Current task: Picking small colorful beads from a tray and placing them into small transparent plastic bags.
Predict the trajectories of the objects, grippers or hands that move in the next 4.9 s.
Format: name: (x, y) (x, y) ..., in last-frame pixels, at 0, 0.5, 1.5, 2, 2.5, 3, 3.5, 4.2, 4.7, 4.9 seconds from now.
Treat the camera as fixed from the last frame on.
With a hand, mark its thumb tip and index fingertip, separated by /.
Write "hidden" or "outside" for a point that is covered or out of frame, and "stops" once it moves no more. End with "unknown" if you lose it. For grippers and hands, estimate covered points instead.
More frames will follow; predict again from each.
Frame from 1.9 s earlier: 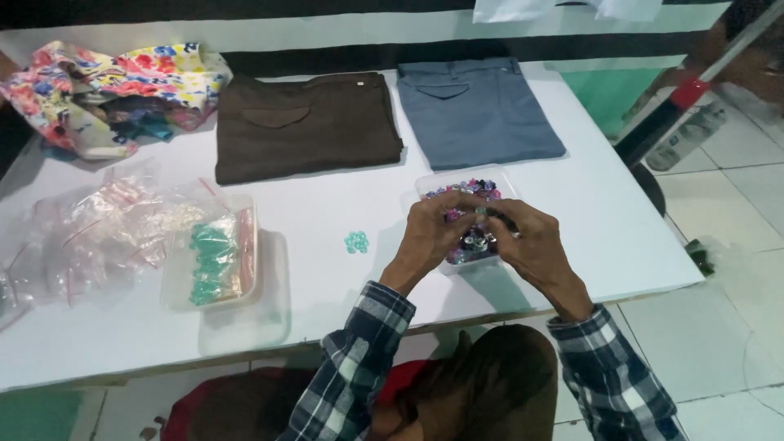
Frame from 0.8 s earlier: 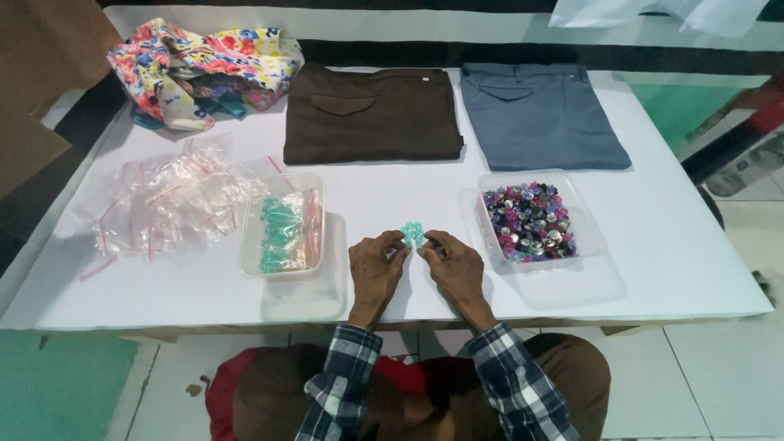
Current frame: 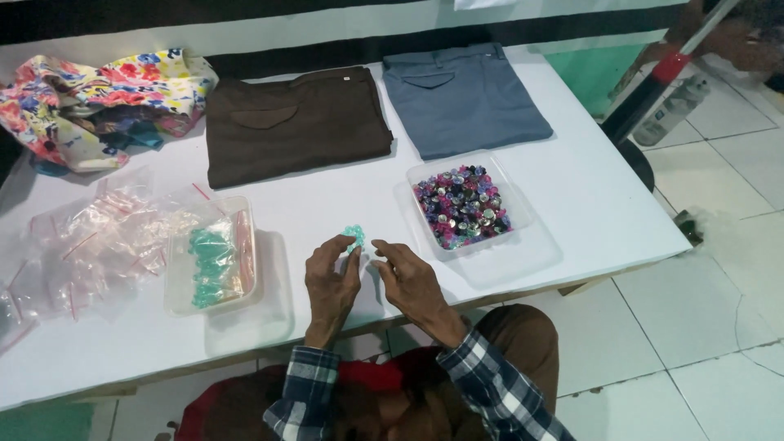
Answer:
small clear zip bag: hidden hidden hidden hidden (74, 297) (67, 309) (42, 314) (140, 335) (313, 288) (336, 277)
left hand: (358, 250)/(355, 239) (354, 262)/(341, 244) (334, 283)/(325, 259) (80, 354)/(61, 346) (71, 315)/(65, 307) (26, 325)/(38, 312) (19, 320)/(46, 322) (120, 368)/(127, 345) (302, 284)/(316, 280) (327, 274)/(340, 268)
right hand: (377, 262)/(374, 241) (372, 263)/(374, 248) (361, 253)/(359, 235) (139, 381)/(109, 373) (98, 317)/(91, 279) (81, 329)/(96, 304) (46, 340)/(31, 293) (165, 362)/(183, 280) (337, 294)/(339, 259) (362, 284)/(360, 261)

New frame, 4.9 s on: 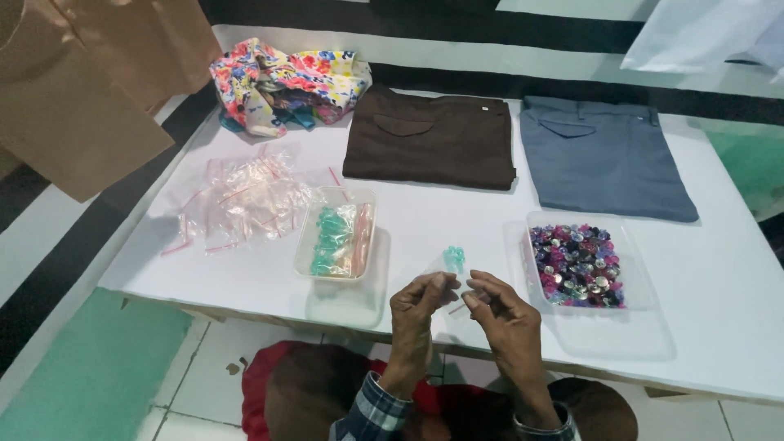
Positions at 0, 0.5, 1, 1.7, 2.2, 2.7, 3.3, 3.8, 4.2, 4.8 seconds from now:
small clear zip bag: (447, 285) (450, 278) (453, 276) (456, 276) (469, 281) (468, 286) (480, 308) (488, 297) (481, 298) (465, 307)
left hand: (444, 280)/(454, 279) (444, 274)/(450, 270) (468, 298)/(461, 286) (471, 296)/(468, 283) (466, 279)/(467, 275) (470, 284)/(464, 285) (473, 307)/(482, 300) (480, 310)/(481, 304) (467, 317)/(471, 308) (461, 325)/(463, 317)
right hand: (466, 300)/(469, 278) (472, 296)/(465, 285) (466, 285)/(464, 280) (484, 285)/(472, 271) (478, 277)/(476, 268) (474, 291)/(471, 278) (487, 301)/(486, 297) (494, 291)/(489, 288) (493, 305)/(493, 308) (478, 320)/(464, 315)

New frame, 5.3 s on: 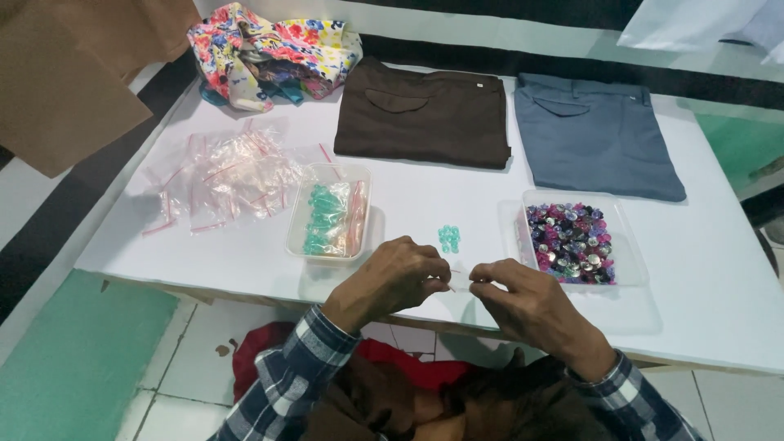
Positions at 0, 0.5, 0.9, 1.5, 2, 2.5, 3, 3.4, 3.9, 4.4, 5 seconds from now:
small clear zip bag: (458, 279) (458, 282) (456, 293) (441, 259) (424, 244) (428, 242) (431, 248) (424, 242) (422, 245) (426, 244) (415, 243)
left hand: (447, 288)/(451, 282) (454, 299)/(460, 283) (443, 289)/(457, 290) (440, 267)/(434, 261) (416, 248)/(414, 249) (426, 247)/(426, 245) (430, 246)/(428, 243) (417, 243)/(418, 238) (417, 243)/(417, 241) (423, 243)/(419, 239) (410, 244)/(411, 239)
right hand: (478, 288)/(469, 293) (476, 296)/(463, 292) (463, 293)/(455, 296) (467, 265)/(456, 246) (458, 249)/(454, 237) (461, 260)/(452, 256) (443, 237)/(434, 223) (470, 236)/(467, 225) (454, 232)/(453, 221) (435, 232)/(436, 216) (457, 241)/(440, 225)

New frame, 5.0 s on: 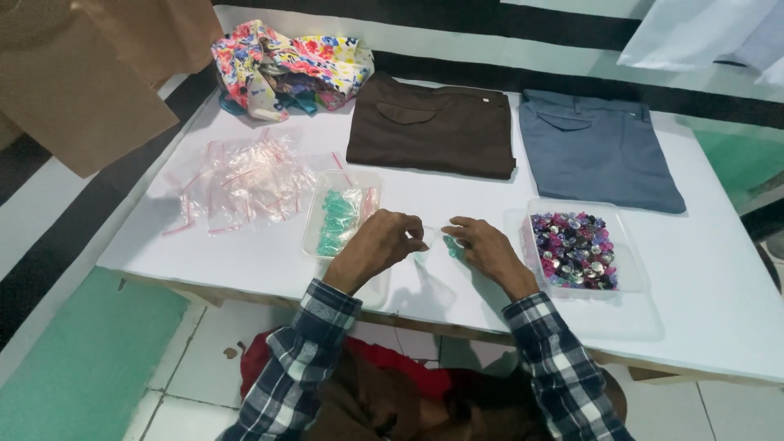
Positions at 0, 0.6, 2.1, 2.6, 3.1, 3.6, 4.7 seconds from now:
small clear zip bag: (425, 247) (429, 246) (428, 249) (422, 247) (427, 249) (427, 257) (445, 267)
bunch of turquoise beads: (453, 247) (453, 251) (424, 258) (418, 258) (423, 260) (422, 263) (443, 279)
left hand: (421, 248)/(421, 243) (425, 246)/(425, 242) (422, 244)/(423, 239) (418, 246)/(418, 242) (427, 246)/(424, 243) (424, 247)/(422, 243) (446, 262)/(445, 259)
right hand: (465, 247)/(448, 232) (456, 233)/(454, 219) (456, 231)/(449, 221) (452, 252)/(451, 244) (447, 229)/(449, 214) (437, 252)/(431, 239) (458, 256)/(455, 243)

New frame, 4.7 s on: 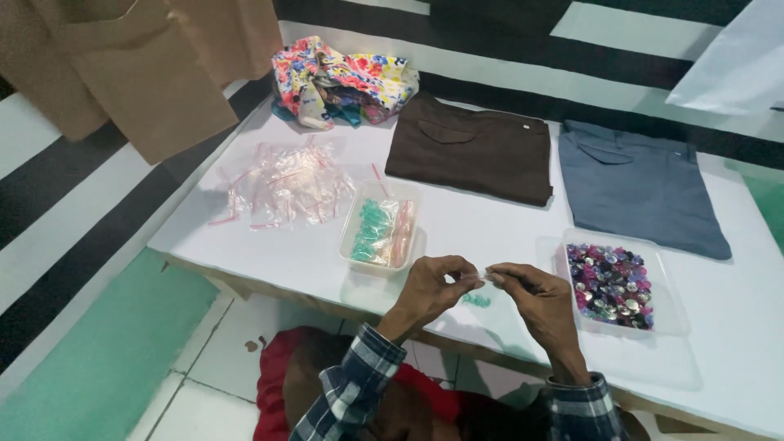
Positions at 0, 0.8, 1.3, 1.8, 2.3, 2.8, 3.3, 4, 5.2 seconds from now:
small clear zip bag: (479, 288) (462, 259) (384, 218) (391, 221) (390, 217) (389, 218) (396, 220) stops
bunch of turquoise beads: (477, 299) (449, 275) (374, 217) (385, 221) (375, 213) (376, 213) (385, 215) stops
left hand: (481, 282)/(480, 279) (442, 281)/(441, 261) (360, 210)/(362, 198) (366, 221)/(377, 216) (364, 237)/(372, 237) (361, 238)/(373, 232) (479, 260)/(484, 254) (584, 291)/(597, 283) (589, 293)/(591, 295)
right hand: (494, 278)/(492, 265) (492, 251)/(496, 244) (407, 226)/(415, 222) (400, 242)/(402, 235) (394, 242)/(400, 240) (392, 244)/(397, 242) (534, 250)/(531, 243) (607, 305)/(593, 293) (616, 310)/(608, 299)

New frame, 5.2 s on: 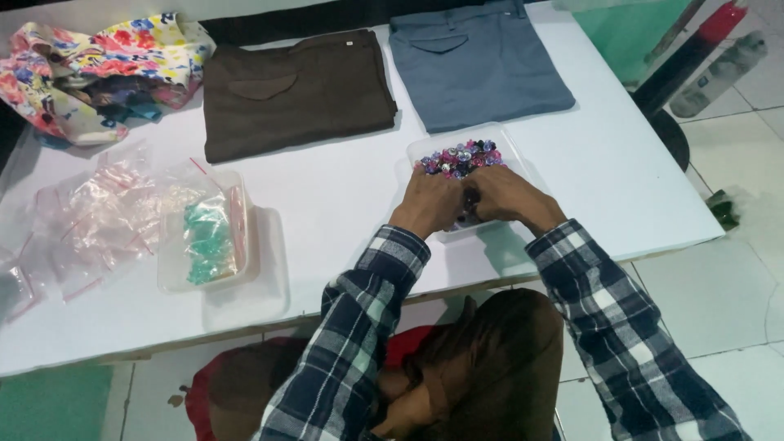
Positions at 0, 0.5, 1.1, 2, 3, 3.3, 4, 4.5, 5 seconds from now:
few small turquoise beads: hidden hidden hidden hidden (470, 176) (473, 181) (470, 178) (358, 204) (342, 217)
left hand: (450, 204)/(453, 205) (457, 213)/(459, 210) (459, 213)/(457, 213) (444, 190)/(456, 181) (467, 186)/(467, 168) (471, 185)/(471, 170) (468, 183)/(473, 168) (361, 211)/(358, 197) (341, 224)/(338, 212)
right hand: (474, 212)/(467, 203) (474, 203)/(466, 198) (489, 199)/(478, 198) (473, 181)/(464, 179) (464, 168)/(464, 181) (464, 166)/(467, 184) (459, 157)/(462, 189) (361, 190)/(366, 218) (346, 224)/(346, 205)

